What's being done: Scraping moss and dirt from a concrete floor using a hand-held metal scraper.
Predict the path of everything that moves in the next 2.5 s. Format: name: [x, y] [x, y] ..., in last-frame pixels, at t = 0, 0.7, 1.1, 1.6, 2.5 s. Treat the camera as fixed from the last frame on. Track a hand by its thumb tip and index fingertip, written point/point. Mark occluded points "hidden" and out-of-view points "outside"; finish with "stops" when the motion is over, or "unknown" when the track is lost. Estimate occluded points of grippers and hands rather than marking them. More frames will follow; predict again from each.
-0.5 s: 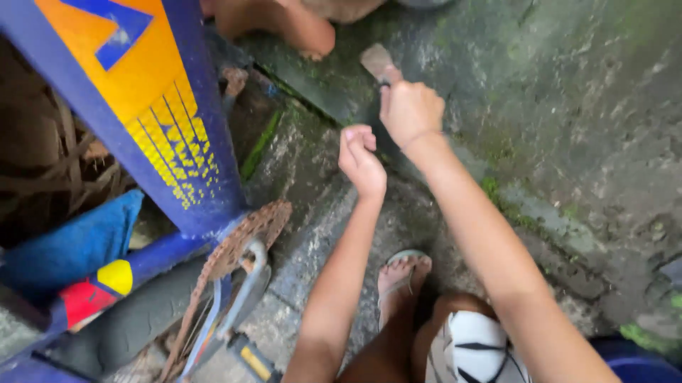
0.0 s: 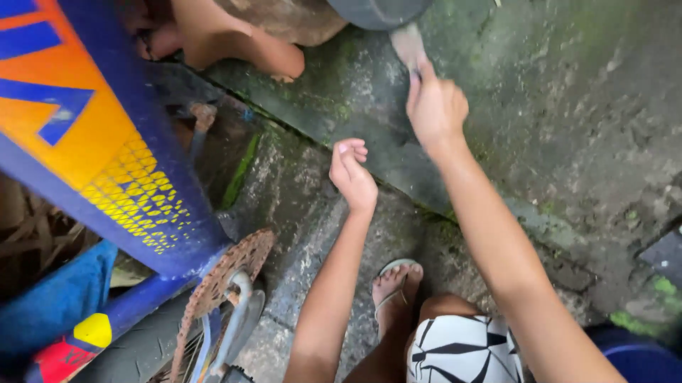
metal scraper with dark handle: [412, 59] [454, 50] [497, 86] [523, 183] [645, 178]
left hand: [340, 146]/[362, 147] [371, 154]/[390, 160] [390, 159]/[409, 163] [456, 167]/[467, 179] [577, 212]/[580, 214]
right hand: [415, 79]/[420, 63] [454, 70]/[460, 58] [495, 111]/[504, 94] [518, 209]/[529, 192] [625, 200]/[643, 190]

